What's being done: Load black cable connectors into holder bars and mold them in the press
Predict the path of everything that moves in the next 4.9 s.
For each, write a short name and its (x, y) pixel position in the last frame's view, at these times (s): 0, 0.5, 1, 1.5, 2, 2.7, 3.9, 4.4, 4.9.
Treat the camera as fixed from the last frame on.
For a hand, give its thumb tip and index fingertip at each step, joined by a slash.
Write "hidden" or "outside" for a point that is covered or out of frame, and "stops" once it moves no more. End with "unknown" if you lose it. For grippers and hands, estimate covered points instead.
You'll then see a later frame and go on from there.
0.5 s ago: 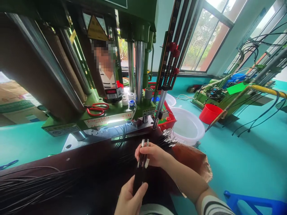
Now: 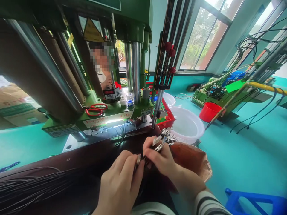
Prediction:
metal connector holder bar: (122, 137) (122, 137) (122, 137) (122, 137) (122, 137) (133, 140) (147, 140) stops
bunch of black cables with metal connectors: (146, 156) (182, 135) (172, 148) (156, 162) (143, 157) (126, 150) (145, 153) (142, 150) (142, 153)
left hand: (142, 164)/(139, 166) (186, 130)/(183, 134) (174, 154)/(171, 138) (159, 157)/(160, 165) (150, 147)/(148, 153) (131, 145)/(132, 149) (152, 154)/(149, 159) (146, 148)/(146, 153) (149, 153)/(146, 155)
right hand: (145, 149)/(146, 154) (176, 134)/(172, 135) (166, 149)/(163, 150) (143, 152)/(135, 150) (134, 145)/(131, 140) (146, 143)/(143, 141) (151, 146)/(149, 152) (152, 145)/(150, 152) (152, 146)/(148, 142)

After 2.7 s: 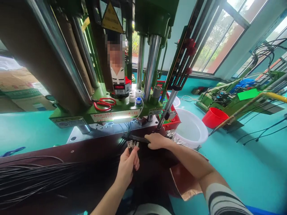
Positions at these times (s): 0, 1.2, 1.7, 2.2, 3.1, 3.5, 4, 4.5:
metal connector holder bar: (137, 139) (153, 141) (154, 142) (153, 142) (150, 142) (149, 143) (151, 143) (149, 146)
bunch of black cables with metal connectors: (132, 149) (150, 155) (148, 151) (147, 154) (143, 150) (145, 152) (140, 153) (143, 155)
left hand: (138, 145)/(138, 149) (158, 157)/(154, 161) (152, 150)/(151, 155) (155, 155)/(151, 157) (147, 147)/(145, 151) (151, 151)/(148, 154) (140, 143)/(140, 148) (147, 150)/(144, 155)
right hand: (151, 144)/(148, 141) (158, 148)/(154, 154) (158, 147)/(155, 154) (158, 148)/(153, 143) (157, 150)/(152, 144) (156, 151)/(150, 145) (157, 150)/(152, 144) (156, 152)/(150, 146)

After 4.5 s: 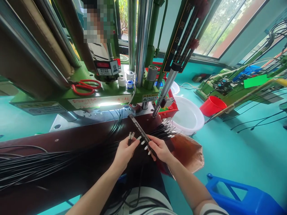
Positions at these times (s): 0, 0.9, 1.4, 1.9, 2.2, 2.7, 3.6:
metal connector holder bar: (143, 135) (143, 134) (141, 136) (138, 136) (141, 136) (137, 140) (172, 129)
bunch of black cables with metal connectors: (135, 145) (134, 145) (136, 146) (134, 146) (137, 146) (135, 150) (160, 140)
left hand: (140, 139)/(136, 144) (128, 135)/(129, 140) (134, 137)/(132, 140) (133, 136)/(132, 141) (127, 134)/(124, 145) (131, 136)/(125, 146) (154, 163)/(159, 161)
right hand: (149, 141)/(144, 135) (149, 141)/(144, 134) (148, 143)/(142, 137) (146, 145)/(141, 137) (149, 144)/(143, 137) (147, 147)/(140, 140) (174, 140)/(174, 129)

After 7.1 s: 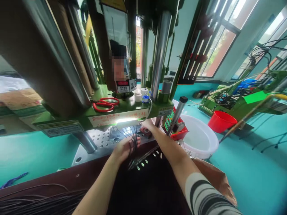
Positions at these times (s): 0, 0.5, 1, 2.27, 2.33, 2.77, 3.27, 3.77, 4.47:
metal connector holder bar: (143, 158) (143, 158) (143, 158) (143, 158) (143, 158) (139, 161) (141, 158) (142, 159) (130, 151)
metal connector holder bar: hidden hidden hidden (143, 144) (140, 145) (134, 149) (134, 149) (134, 149) hidden
bunch of black cables with molded plugs: (133, 143) (131, 140) (140, 149) (134, 151) (132, 145) (73, 158) outside (20, 172) (20, 172)
left hand: (133, 138)/(136, 135) (131, 135)/(133, 128) (140, 139)/(143, 138) (121, 172)/(125, 164) (116, 167)/(123, 160) unknown

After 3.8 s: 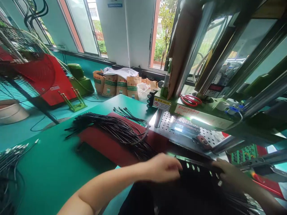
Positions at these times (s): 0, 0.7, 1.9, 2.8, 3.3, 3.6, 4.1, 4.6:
metal connector holder bar: (197, 164) (194, 149) (203, 155) (206, 154) (213, 152) (215, 150) (206, 149) (206, 150)
bunch of black cables with metal connectors: (191, 175) (193, 178) (191, 162) (185, 157) (189, 162) (190, 161) (188, 162) (187, 163)
left hand: (178, 172)/(182, 169) (215, 190)/(210, 186) (210, 173)/(205, 174) (189, 159)/(182, 154) (208, 173)/(204, 169) (210, 168)/(205, 172) (208, 165)/(203, 167) (205, 162)/(201, 164)
right hand: (225, 173)/(212, 171) (208, 159)/(200, 154) (210, 165)/(203, 159) (212, 167)/(204, 158) (218, 168)/(209, 160) (221, 169)/(211, 160) (215, 166)/(205, 158) (216, 166)/(205, 159)

